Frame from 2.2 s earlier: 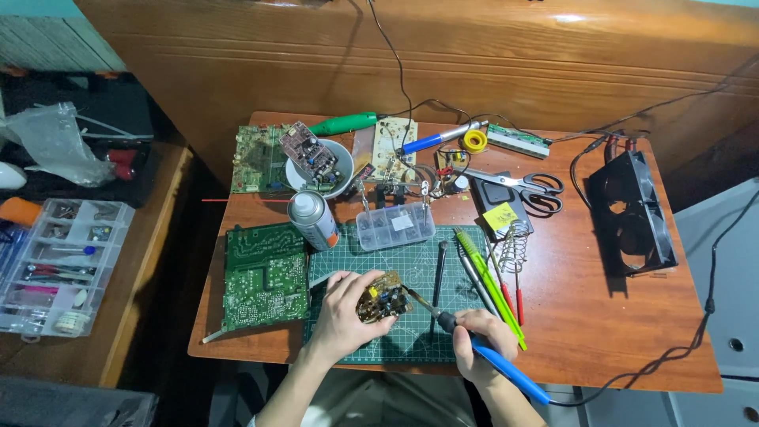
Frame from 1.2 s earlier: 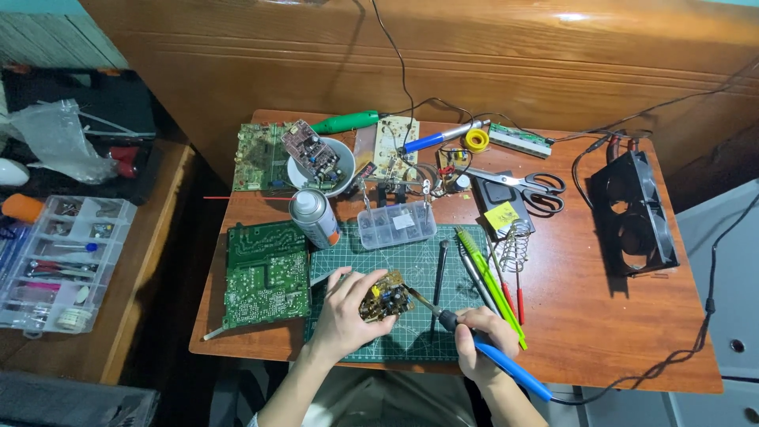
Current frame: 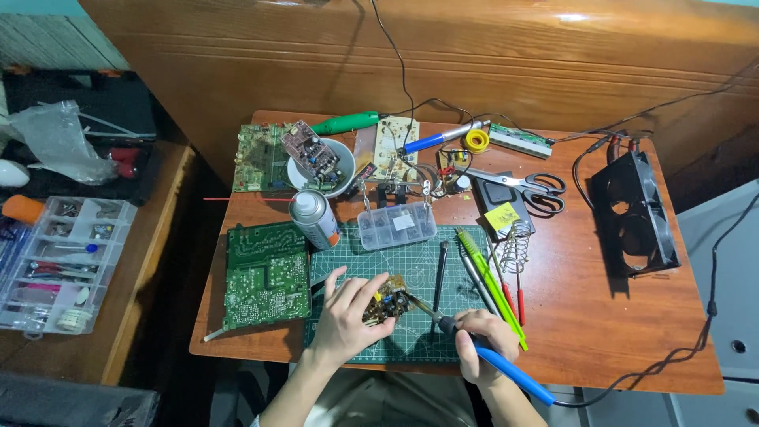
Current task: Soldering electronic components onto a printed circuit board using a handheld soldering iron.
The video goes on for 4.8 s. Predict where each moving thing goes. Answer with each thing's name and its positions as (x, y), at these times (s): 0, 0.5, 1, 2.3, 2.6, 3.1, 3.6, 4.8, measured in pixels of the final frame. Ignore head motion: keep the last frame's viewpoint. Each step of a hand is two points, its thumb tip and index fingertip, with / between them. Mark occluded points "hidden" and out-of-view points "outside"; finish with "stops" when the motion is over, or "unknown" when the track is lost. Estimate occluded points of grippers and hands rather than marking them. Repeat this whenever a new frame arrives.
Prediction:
blue-handled soldering iron: (485, 352) (485, 352) (480, 348) (487, 349) (481, 350) (474, 342) (467, 341) (462, 343)
right hand: (461, 332)/(458, 332) (461, 331)/(459, 331) (457, 326)/(456, 329) (465, 326)/(465, 333) (456, 328)/(456, 332) (450, 320)/(449, 325) (444, 317)/(445, 322) (438, 325)/(439, 327)

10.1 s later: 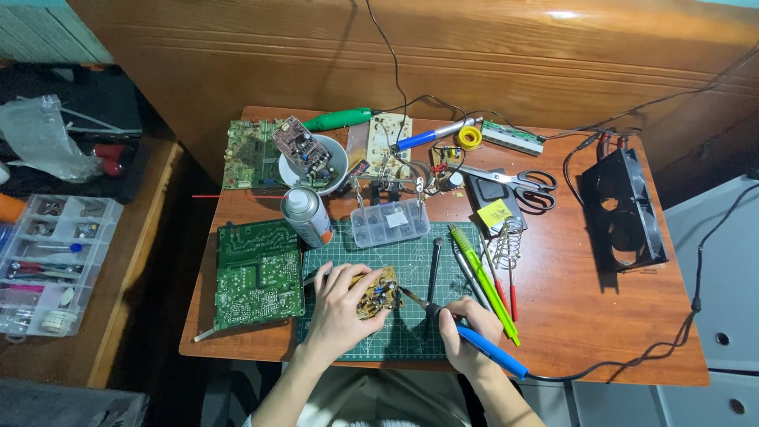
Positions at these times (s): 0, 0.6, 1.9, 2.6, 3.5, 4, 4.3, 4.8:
right hand: (444, 310)/(444, 316) (447, 310)/(446, 317) (449, 309)/(451, 320) (451, 312)/(452, 325) (442, 326)/(441, 329) stops

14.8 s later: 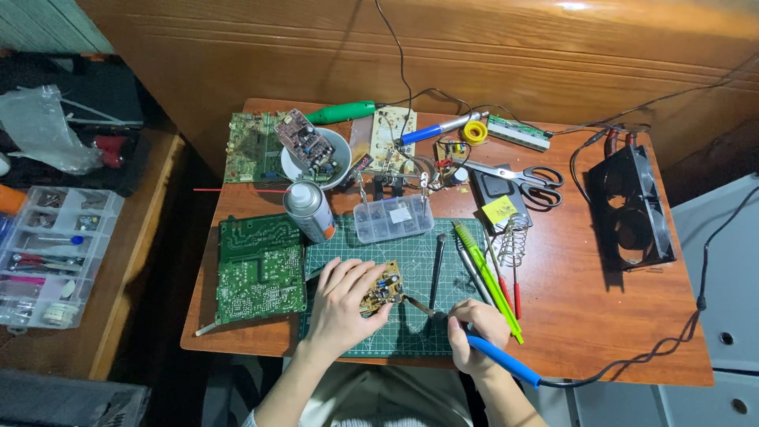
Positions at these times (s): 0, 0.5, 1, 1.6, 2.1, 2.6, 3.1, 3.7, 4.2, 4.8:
left hand: (390, 303)/(384, 268) (390, 303)/(385, 267) (389, 305)/(387, 267) (388, 299)/(378, 267) (389, 300)/(374, 269) (386, 299)/(370, 275) (385, 298)/(368, 280) stops
right hand: (451, 317)/(452, 328) (448, 315)/(448, 325) (457, 314)/(459, 326) (453, 313)/(454, 327) (467, 318)/(459, 326) (461, 321)/(457, 326) (457, 323)/(451, 326) (461, 327)/(455, 328) stops

